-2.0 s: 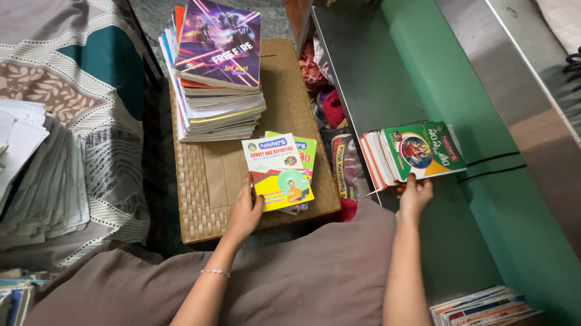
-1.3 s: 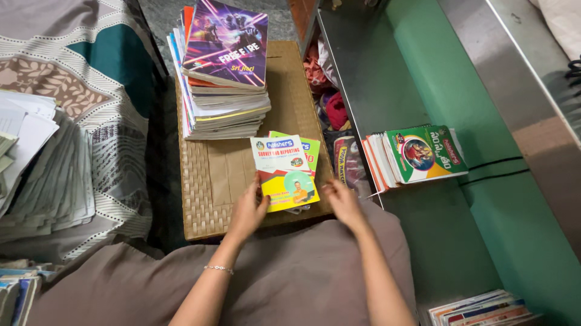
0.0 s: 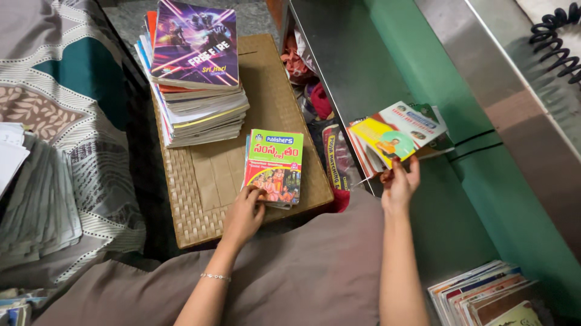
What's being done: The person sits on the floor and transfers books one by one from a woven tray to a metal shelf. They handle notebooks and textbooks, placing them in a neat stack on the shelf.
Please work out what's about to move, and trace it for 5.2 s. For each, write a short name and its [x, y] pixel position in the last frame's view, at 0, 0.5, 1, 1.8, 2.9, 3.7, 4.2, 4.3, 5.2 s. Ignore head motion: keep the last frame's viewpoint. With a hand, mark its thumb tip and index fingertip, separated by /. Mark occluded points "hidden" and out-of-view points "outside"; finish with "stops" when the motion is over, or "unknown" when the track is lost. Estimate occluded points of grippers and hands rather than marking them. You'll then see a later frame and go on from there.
yellow and white Survey and Reporting book: [398, 133] [413, 133] [408, 134] [401, 136] [398, 145] [398, 145] [398, 145] [398, 145] hidden
lime green and red Telugu-script book: [274, 167] [274, 167] [274, 167] [274, 167] [274, 167] [271, 172] [367, 124] [388, 127] [411, 132]
left hand: [263, 204]/[263, 192] [263, 206]/[263, 194] [263, 206]/[263, 194] [261, 205]/[261, 195] [265, 212]/[254, 186] [268, 223]/[271, 188] stops
right hand: [394, 158]/[405, 148] [395, 155]/[412, 154] [393, 156]/[414, 152] [384, 158]/[405, 152] [299, 194]/[303, 191] [320, 184]/[319, 169] [374, 160]/[382, 147] [387, 158]/[394, 148] [397, 156]/[404, 153]

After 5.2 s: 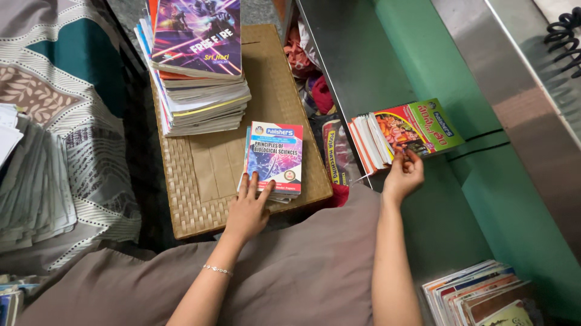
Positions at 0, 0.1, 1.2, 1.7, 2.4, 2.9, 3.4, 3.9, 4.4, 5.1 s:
Principles of Biological Sciences book: [275, 158] [275, 158] [275, 158] [275, 158] [275, 158] [272, 162] [284, 162] stops
left hand: [266, 212]/[273, 180] [266, 212]/[273, 180] [265, 212]/[273, 181] [265, 213]/[272, 181] [266, 216]/[273, 183] [275, 223]/[277, 188] [251, 190]/[239, 175] [255, 194]/[246, 183] [265, 193]/[258, 180] [252, 190]/[246, 179]
right hand: [399, 154]/[406, 151] [398, 153]/[405, 152] [389, 154]/[400, 156] [390, 156]/[400, 155] [311, 193]/[308, 181] [301, 189]/[302, 191] [315, 183]/[318, 181] [319, 181]/[322, 181] [315, 181]/[318, 180] [313, 184]/[318, 184]

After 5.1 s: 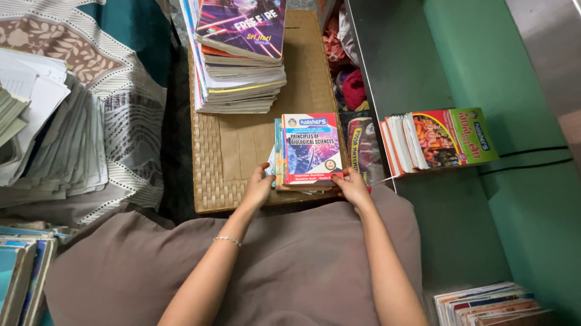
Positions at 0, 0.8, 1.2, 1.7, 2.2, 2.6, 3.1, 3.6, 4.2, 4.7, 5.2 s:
Principles of Biological Sciences book: [312, 149] [312, 149] [318, 146] [320, 147] [309, 151] [328, 167] [331, 168] hidden hidden hidden hidden
white English booklet: [271, 163] [272, 162] [276, 159] [278, 146] [287, 125] [303, 149] [306, 149] [308, 152] [309, 152] [311, 154] [318, 150]
yellow and blue English book: hidden hidden [288, 149] [293, 144] [296, 149] stops
left hand: [272, 174]/[267, 163] [271, 178]/[267, 180] [271, 171]/[269, 172] [271, 161]/[270, 156] [267, 147]/[271, 144] [291, 186]/[288, 185] [284, 178]/[272, 166] [292, 184]/[283, 181] [289, 184]/[282, 175] [288, 185]/[280, 176] [288, 176]/[283, 174]

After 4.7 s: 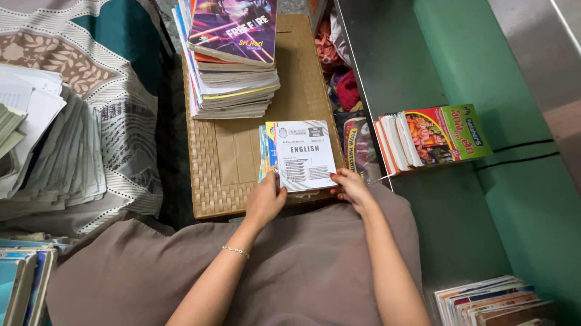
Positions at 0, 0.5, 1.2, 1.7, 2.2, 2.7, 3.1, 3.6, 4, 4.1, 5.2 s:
white English booklet: [305, 156] [312, 152] [469, 134] [454, 133] [450, 135] [450, 135] [448, 134] stops
yellow and blue English book: [271, 149] [271, 149] [271, 149] [271, 149] [271, 149] [271, 149] [271, 149] [271, 149] [271, 149] [271, 149] [298, 155]
left hand: [283, 188]/[276, 179] [283, 179]/[279, 177] [285, 181]/[280, 176] [285, 183]/[280, 177] [284, 185]/[280, 177] [284, 185]/[279, 176] [284, 185]/[280, 176] [284, 186]/[279, 176] [272, 177]/[271, 175] [262, 174]/[259, 170] [288, 196]/[275, 168]
right hand: [332, 176]/[330, 176] [336, 175]/[335, 167] [449, 162]/[453, 157] [438, 153]/[437, 156] [432, 157]/[436, 159] [427, 157]/[447, 158] [425, 157]/[450, 158] [445, 161]/[457, 163] [350, 168]/[354, 160] [314, 180]/[327, 163] [315, 179]/[321, 173]

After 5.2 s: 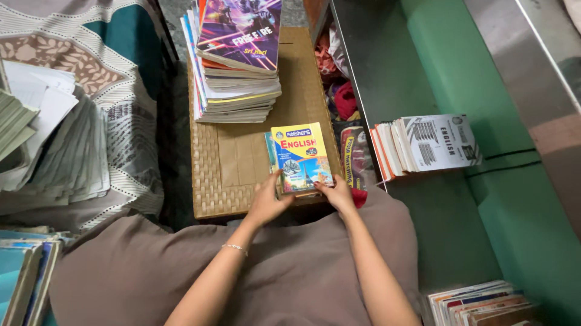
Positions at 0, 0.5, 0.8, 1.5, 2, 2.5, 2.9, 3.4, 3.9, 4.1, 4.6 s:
yellow and blue English book: [302, 158] [309, 157] [311, 162] [311, 162] [319, 162] [322, 147] [391, 123] [447, 133] [448, 138] stops
teal illustrated English textbook: [271, 152] [276, 152] [301, 157] stops
right hand: [316, 183]/[323, 177] [323, 185]/[331, 177] [321, 190]/[331, 181] [326, 187]/[333, 189] [330, 187]/[328, 176] [329, 174]/[334, 159] [384, 159]/[392, 147] [434, 156]/[435, 155] [428, 158]/[435, 160] [428, 160]/[436, 161] [429, 161]/[450, 165]

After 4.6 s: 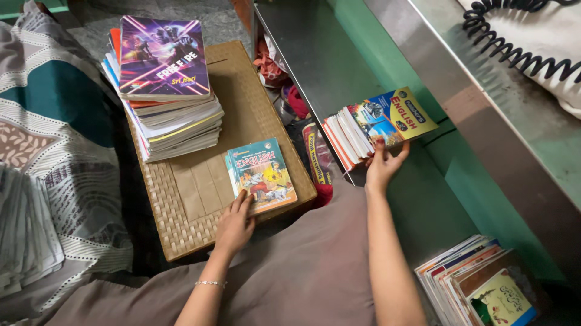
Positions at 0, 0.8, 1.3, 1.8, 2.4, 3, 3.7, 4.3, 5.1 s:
teal illustrated English textbook: [262, 177] [262, 177] [262, 177] [262, 177] [262, 177] [254, 178] [267, 175] [279, 169] [376, 120]
left hand: [252, 219]/[250, 194] [251, 222]/[250, 195] [253, 223]/[250, 195] [251, 222]/[249, 194] [251, 217]/[243, 194] [248, 217]/[240, 195] [253, 205]/[252, 193] [252, 202]/[249, 181] [242, 227]/[243, 210]
right hand: [381, 142]/[403, 140] [367, 147]/[385, 139] [364, 149]/[377, 142] [361, 150]/[377, 143] [276, 194]/[285, 183] [276, 201]/[289, 181] [289, 189]/[288, 178] [311, 186]/[305, 171] [387, 135]/[396, 127]

